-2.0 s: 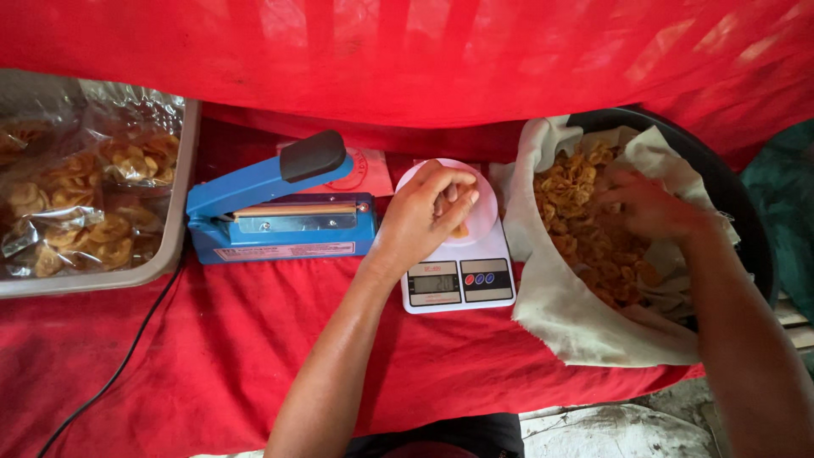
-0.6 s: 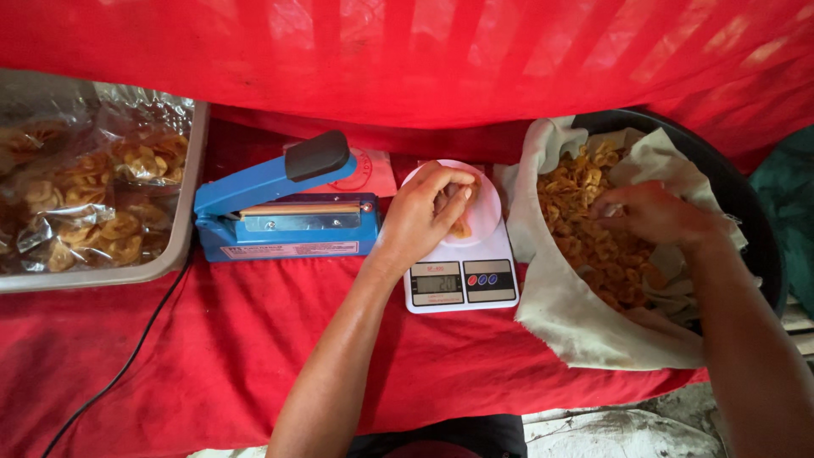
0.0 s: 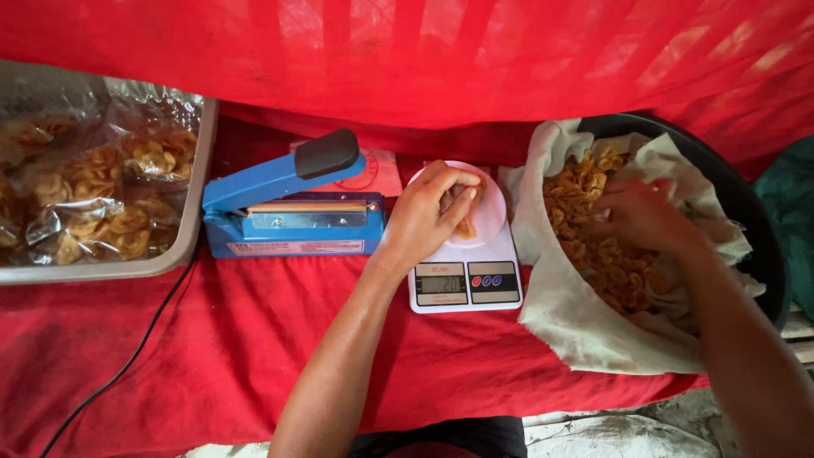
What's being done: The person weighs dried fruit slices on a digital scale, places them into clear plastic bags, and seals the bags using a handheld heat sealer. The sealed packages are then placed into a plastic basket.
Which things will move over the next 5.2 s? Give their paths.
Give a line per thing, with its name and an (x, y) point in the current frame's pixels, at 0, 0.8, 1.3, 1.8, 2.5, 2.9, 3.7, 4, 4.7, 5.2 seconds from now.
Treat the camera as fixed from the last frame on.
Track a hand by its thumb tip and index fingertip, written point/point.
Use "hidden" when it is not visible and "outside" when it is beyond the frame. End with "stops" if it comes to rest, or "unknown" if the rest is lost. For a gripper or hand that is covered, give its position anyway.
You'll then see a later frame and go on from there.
clear plastic bag of dried fruit slices: (464, 214) (458, 205) (455, 200) (452, 206) (459, 205) (458, 203) (457, 206) stops
yellow dried fruit slice: hidden hidden hidden hidden hidden hidden (464, 273) (457, 245) hidden hidden
left hand: (471, 193)/(473, 184) (447, 173)/(447, 161) (446, 178)/(449, 166) (441, 173)/(443, 160) (450, 177)/(452, 167) stops
right hand: (593, 229)/(600, 222) (483, 274)/(482, 263) (491, 258)/(469, 221) (559, 161)/(568, 134) (610, 207)/(587, 203) (552, 222)/(546, 197) (473, 291)/(466, 279) (494, 262)/(472, 238) (600, 197)/(594, 197) (581, 256)/(575, 241)

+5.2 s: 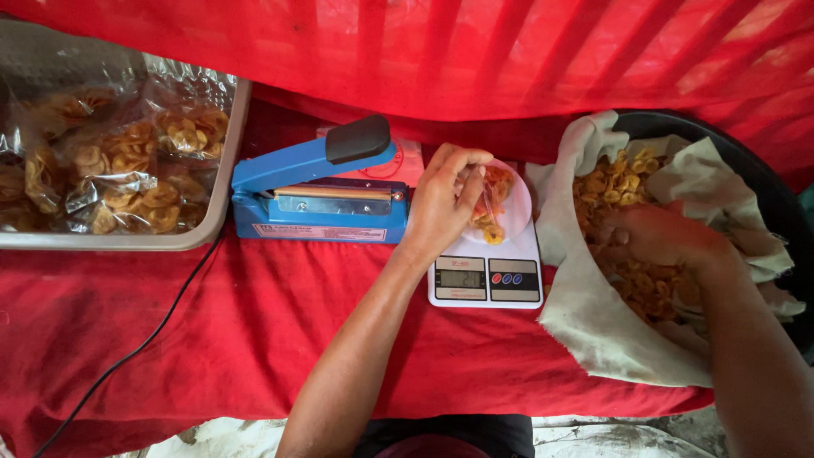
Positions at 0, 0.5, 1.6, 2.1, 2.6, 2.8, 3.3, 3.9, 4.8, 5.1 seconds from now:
clear plastic bag of dried fruit slices: (490, 202) (490, 203) (489, 207) (489, 206) (487, 203) (486, 204) (487, 205) (537, 174) (548, 147) (529, 164)
left hand: (482, 172)/(488, 159) (482, 173)/(487, 161) (480, 180)/(487, 165) (480, 174)/(486, 163) (479, 174)/(485, 161) (478, 175)/(484, 161) (470, 166)/(476, 149) (499, 204)/(465, 121) (501, 201)/(468, 126) (512, 214)/(504, 156)
right hand: (612, 258)/(606, 242) (625, 243)/(615, 236) (528, 275)/(511, 258) (623, 234)/(625, 225) (624, 222)/(621, 213) (624, 218)/(621, 208) (519, 278)/(507, 260) (596, 142)/(586, 130) (574, 142)/(578, 128) (553, 141)/(561, 78)

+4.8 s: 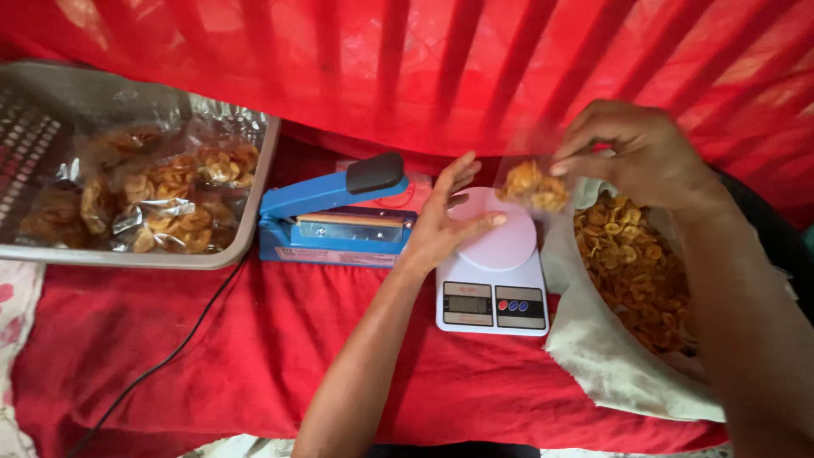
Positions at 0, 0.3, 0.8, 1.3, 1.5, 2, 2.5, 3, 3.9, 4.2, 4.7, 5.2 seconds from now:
clear plastic bag of dried fruit slices: (534, 176) (521, 192) (511, 190) (504, 201) (503, 188) (494, 173) (523, 168) (511, 183) (519, 164) (509, 191) (524, 171) (509, 173)
left hand: (497, 226)/(466, 158) (508, 238)/(500, 184) (479, 193)/(489, 181) (475, 187)/(476, 178) (470, 183)/(472, 182) (466, 178)/(449, 168) (497, 186)/(491, 167) (490, 181)/(486, 157) (508, 204)/(510, 179) (517, 226)/(509, 182) (509, 218)/(510, 191) (476, 183)/(474, 175)
right hand: (557, 171)/(560, 158) (540, 170)/(544, 115) (532, 174)/(530, 170) (528, 168)/(523, 173) (537, 154)/(525, 162) (534, 193)/(516, 156) (522, 194)/(508, 168) (535, 172)/(533, 159) (561, 165)/(544, 148) (522, 185)/(525, 179) (598, 143)/(586, 131) (550, 150)/(551, 149)

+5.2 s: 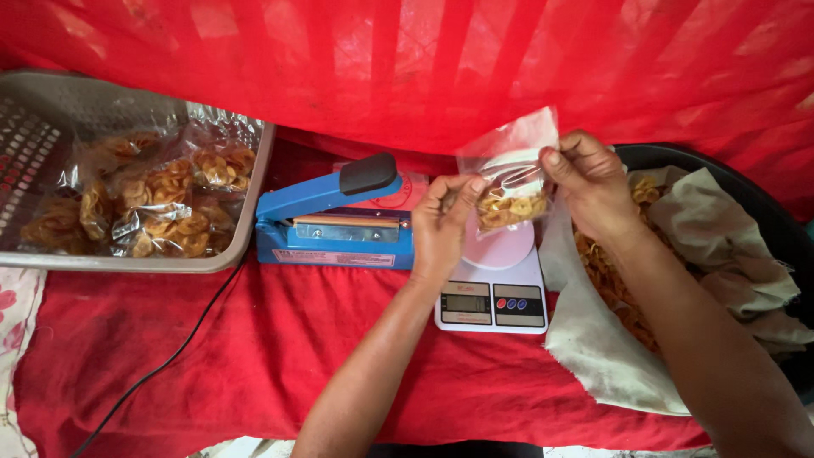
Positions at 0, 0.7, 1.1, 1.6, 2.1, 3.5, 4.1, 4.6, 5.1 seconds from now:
clear plastic bag of dried fruit slices: (510, 176) (513, 209) (482, 202) (429, 215) (351, 226) (344, 231) (339, 235) (341, 230) (344, 229)
blue heat sealer with black-tipped lever: (333, 216) (333, 216) (333, 216) (333, 216) (333, 216) (333, 216) (312, 233) (322, 237) (323, 236)
left hand: (478, 186)/(477, 178) (498, 204)/(523, 186) (484, 194)/(482, 182) (436, 248)/(396, 206) (372, 257)/(305, 233) (363, 256)/(310, 238) stops
right hand: (551, 153)/(551, 152) (520, 167)/(518, 166) (509, 170)/(476, 188) (422, 180)/(423, 170) (327, 186)/(309, 177) (345, 221)/(306, 179) (292, 204)/(272, 186) (335, 216)/(307, 205) (341, 222)/(314, 209)

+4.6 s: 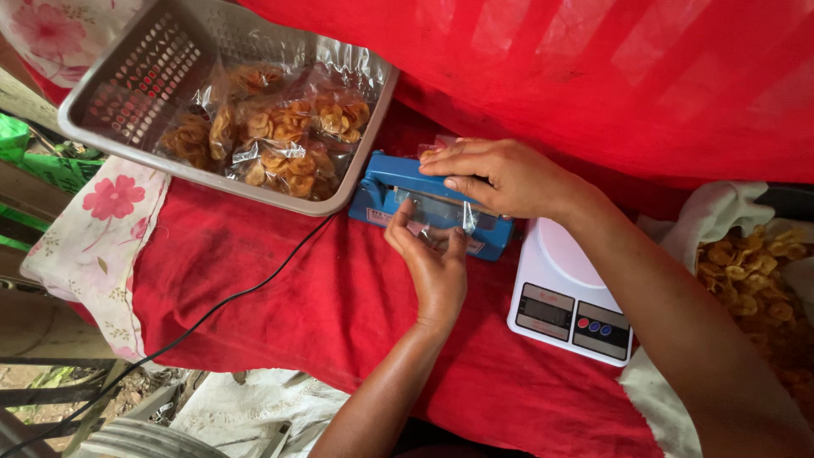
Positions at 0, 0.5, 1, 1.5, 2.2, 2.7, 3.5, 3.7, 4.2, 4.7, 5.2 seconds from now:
left hand: (459, 232)/(412, 202) (462, 232)/(412, 203) (463, 232)/(423, 200) (463, 231)/(425, 213) (465, 236)/(425, 213) (470, 226)/(430, 200) (459, 225)/(444, 207) (461, 233)/(431, 207) stops

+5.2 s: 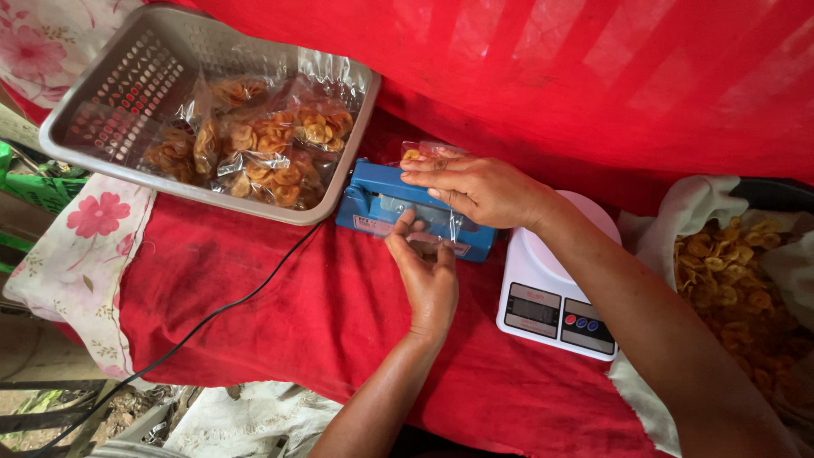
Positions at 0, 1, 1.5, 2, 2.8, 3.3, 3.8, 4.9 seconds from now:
clear plastic bag of dried fruit slices: (427, 202) (426, 202) (427, 202) (428, 202) (428, 202) (425, 202) (428, 206) (612, 182)
left hand: (447, 248)/(411, 214) (446, 247)/(408, 214) (446, 247)/(408, 214) (445, 247)/(408, 212) (445, 247)/(408, 213) (445, 248)/(407, 214) (448, 241)/(411, 213) (598, 213)/(588, 186)
right hand: (430, 196)/(406, 182) (428, 198)/(405, 181) (430, 196)/(406, 182) (429, 196)/(406, 181) (430, 197)/(407, 181) (429, 196)/(405, 181) (518, 99)/(498, 71) (612, 215)/(590, 200)

